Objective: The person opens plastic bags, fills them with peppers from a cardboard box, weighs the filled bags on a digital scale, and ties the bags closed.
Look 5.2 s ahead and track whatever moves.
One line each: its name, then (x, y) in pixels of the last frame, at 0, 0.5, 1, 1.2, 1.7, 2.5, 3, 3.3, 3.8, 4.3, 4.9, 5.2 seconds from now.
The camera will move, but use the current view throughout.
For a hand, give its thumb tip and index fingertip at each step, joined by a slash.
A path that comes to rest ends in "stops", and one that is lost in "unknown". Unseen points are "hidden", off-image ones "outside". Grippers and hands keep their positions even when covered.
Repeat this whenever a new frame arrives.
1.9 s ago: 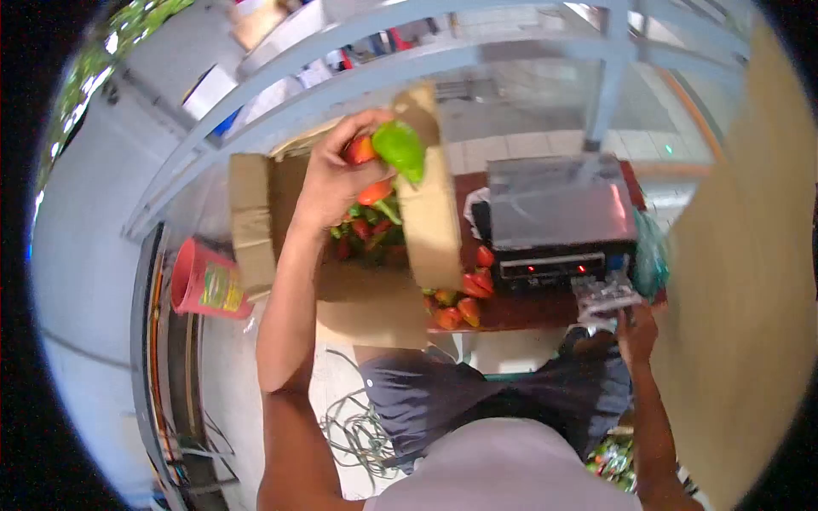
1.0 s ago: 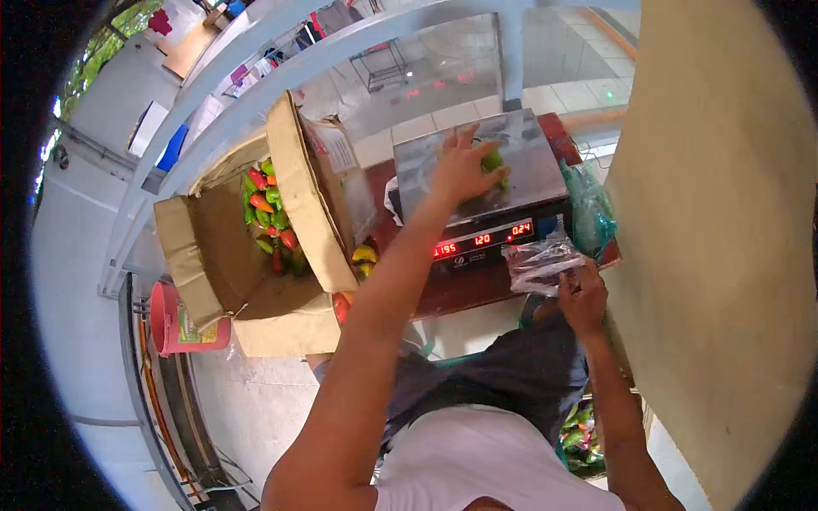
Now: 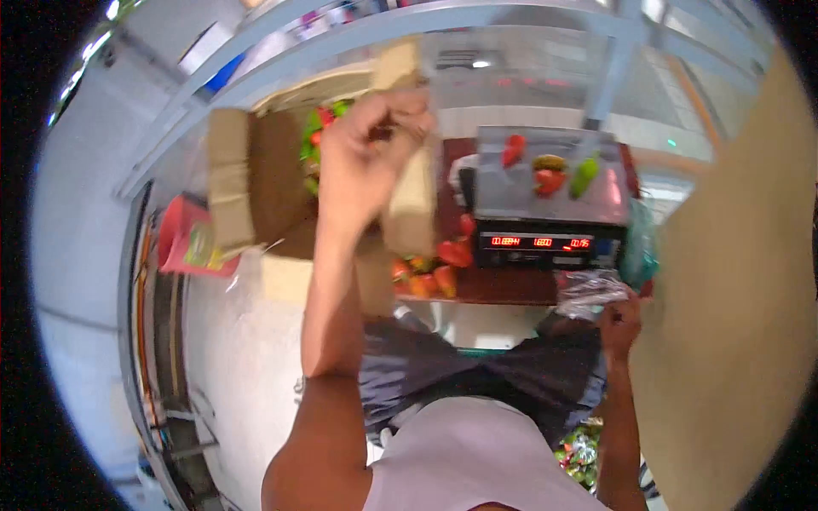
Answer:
clear plastic bag: (591, 293) (588, 289) (594, 286) (602, 284) (598, 292) (570, 304) (570, 303) (567, 290) (570, 275) (574, 277) (575, 277) (568, 270)
dark green pepper: hidden hidden (544, 154) (521, 165) (518, 185) (518, 185) (518, 173) (579, 258) (572, 277) (580, 283) hidden hidden
plump red-orange pepper: (548, 181) (548, 181) (548, 181) (548, 181) (548, 181) (548, 181) (548, 181) (548, 181) (548, 181) (543, 158) (579, 259) (565, 264)
brownish green pepper: (550, 162) (550, 162) (550, 162) (550, 162) (550, 162) (550, 162) (550, 162) (550, 162) (550, 162) (540, 149) hidden hidden
left hand: (423, 127)/(422, 101) (347, 202)/(346, 191) (548, 171)/(531, 138) (529, 174)/(511, 162) (582, 292)/(589, 281) (547, 307)/(555, 294) (516, 188)/(509, 162) (574, 281)/(583, 241) (552, 165)/(542, 148) (552, 175)/(546, 160) (568, 274)/(581, 259) (584, 183)/(582, 168)
right hand: (609, 307)/(610, 297) (606, 302)/(611, 296) (612, 301)/(617, 291) (616, 303)/(621, 295) (608, 307)/(608, 288) (595, 308)/(594, 298) (596, 311)/(597, 290) (584, 295)/(586, 268) (578, 298)/(593, 259) (579, 295)/(597, 257) (579, 286)/(596, 251) (573, 292)/(587, 249)

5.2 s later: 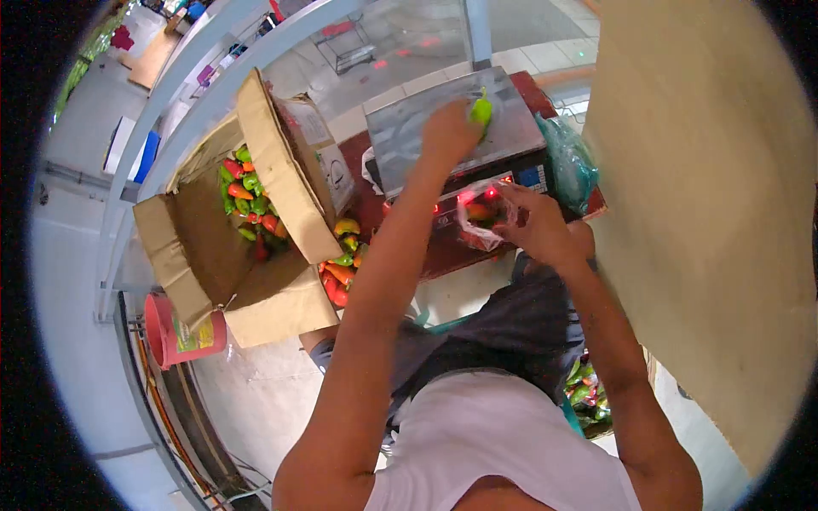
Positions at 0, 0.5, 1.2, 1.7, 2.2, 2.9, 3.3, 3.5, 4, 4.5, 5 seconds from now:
clear plastic bag: (486, 215) (498, 219) (454, 289) (420, 477) (456, 486) (519, 510) (402, 435) (412, 391) (346, 348) (432, 335) (422, 310)
light green pepper: (481, 114) (480, 209) hidden hidden hidden hidden hidden hidden hidden hidden hidden
left hand: (476, 124)/(470, 111) (476, 207)/(472, 194) (478, 268)/(470, 243) (370, 410)/(344, 401) (404, 466)/(388, 461) (416, 443)/(411, 428) (434, 400)/(431, 384) (368, 410)/(367, 393) (378, 416)/(378, 404) (412, 350)/(414, 359) (447, 339)/(433, 325)
right hand: (500, 234)/(497, 186) (512, 225)/(513, 177) (481, 267)/(480, 235) (424, 480)/(401, 463) (439, 476)/(431, 467) (505, 477)/(494, 453) outside/(413, 502) (427, 377)/(429, 368) (388, 362)/(400, 352) (440, 351)/(416, 347) (454, 311)/(443, 301)

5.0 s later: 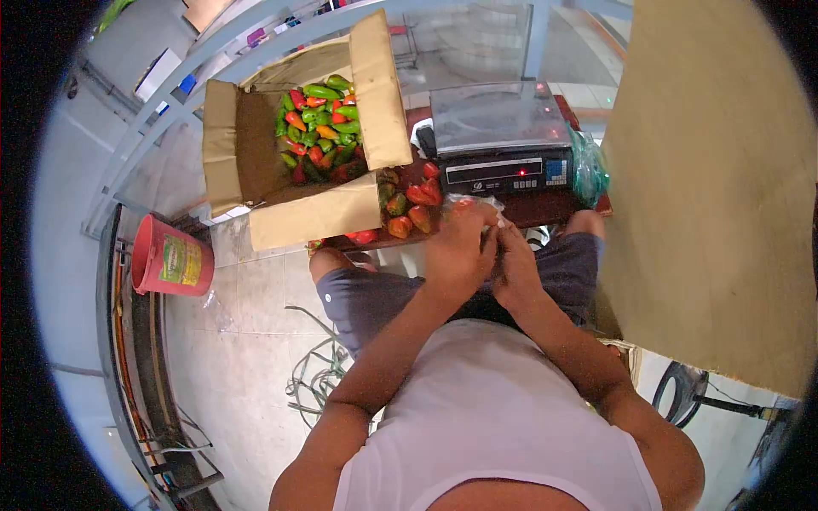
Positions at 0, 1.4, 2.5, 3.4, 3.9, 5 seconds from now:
clear plastic bag: (476, 210) (611, 367) hidden hidden hidden hidden
clear plastic bag: hidden hidden hidden (491, 204) (504, 226) (506, 256)
left hand: (495, 232)/(490, 211) (541, 253)/(542, 239) (600, 158)/(599, 156) (433, 202)/(435, 192) (439, 263)/(439, 239) (456, 257)/(460, 255)
right hand: (497, 222)/(488, 216) (616, 358)/(606, 349) (618, 281)/(620, 263) (564, 157)/(554, 156) (557, 199)/(553, 200) (510, 244)/(511, 236)

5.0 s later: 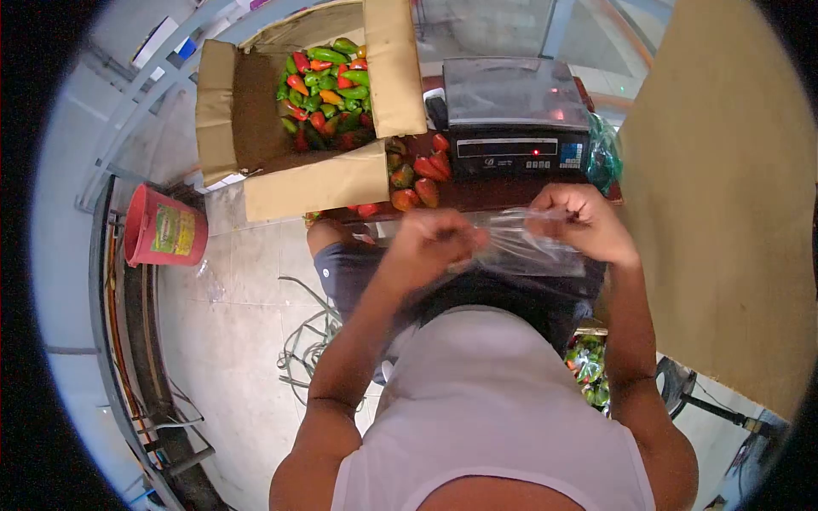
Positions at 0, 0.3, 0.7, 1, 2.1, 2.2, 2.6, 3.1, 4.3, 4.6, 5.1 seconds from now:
clear plastic bag: (527, 243) (469, 205) (506, 217) (507, 243) (512, 251) (516, 258) (499, 220) (474, 213) (491, 241) (492, 212) (516, 207)
left hand: (472, 239)/(476, 237) (362, 226)/(369, 232) (403, 269)/(398, 257) (469, 226)/(472, 208) (482, 266)/(475, 280) (480, 273)/(475, 283) (477, 260)/(472, 263) (470, 247)/(456, 247) (460, 235)/(459, 228) (457, 250)/(462, 237) (406, 180)/(423, 155)
right hand: (533, 231)/(533, 222) (585, 228)/(583, 219) (571, 180)/(566, 184) (521, 224)/(519, 211) (525, 212)/(531, 205) (521, 214)/(527, 207) (531, 172)/(540, 157) (512, 235)/(508, 229) (517, 232)/(522, 215) (509, 237)/(505, 232) (550, 236)/(545, 210)

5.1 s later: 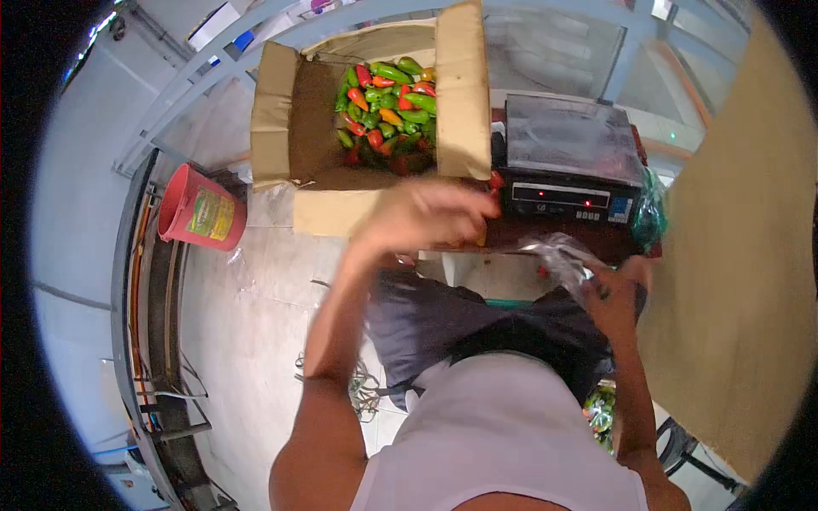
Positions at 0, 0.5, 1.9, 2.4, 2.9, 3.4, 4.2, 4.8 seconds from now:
clear plastic bag: (562, 261) (608, 255) (595, 245) (551, 224) (524, 239) (558, 217) (590, 128) (580, 134)
handful of green and orange peppers: hidden hidden (365, 154) (516, 252) (524, 254) (554, 232) (583, 128) (582, 122)
left hand: (467, 232)/(487, 208) (403, 156)/(408, 138) (385, 127)/(383, 120) (523, 212)/(544, 224) (528, 221)/(540, 223) (542, 208)/(557, 196) (382, 91)/(388, 86) (402, 128)/(393, 122)
right hand: (591, 294)/(590, 267) (621, 279)/(628, 259) (603, 269)/(612, 239) (555, 267)/(557, 232) (565, 255)/(559, 223) (598, 204)/(584, 177) (606, 140)/(611, 111) (622, 230)/(627, 212)

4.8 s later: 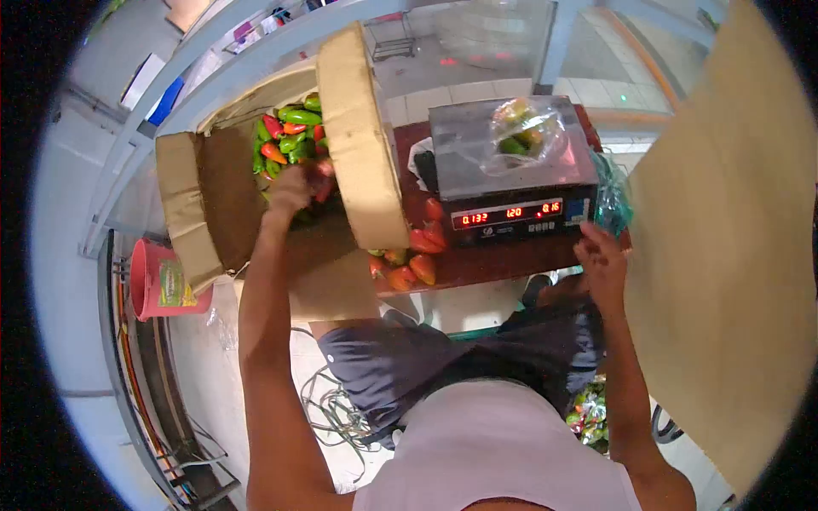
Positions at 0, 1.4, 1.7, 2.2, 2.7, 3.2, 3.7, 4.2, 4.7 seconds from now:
clear plastic bag: (525, 133) (525, 133) (525, 133) (525, 133) (525, 133) (525, 133) (525, 133) (515, 136) (514, 148)
orange-yellow pepper: hidden hidden hidden hidden (240, 170) (268, 224) (287, 222) (281, 235) hidden
left hand: (318, 185)/(308, 179) (296, 219)/(299, 204) (295, 203)/(298, 193) (300, 205)/(288, 192) (241, 190)/(230, 174) (262, 221)/(264, 213) (283, 240)/(277, 214) (288, 256)/(284, 230) (301, 176)/(300, 172)
right hand: (579, 250)/(583, 229) (590, 273)/(591, 258) (591, 267)/(592, 257) (586, 267)/(588, 258) (588, 267)/(590, 258) (586, 270)/(588, 260) (540, 209)/(540, 189) (531, 154)/(521, 116) (541, 155)/(513, 139)

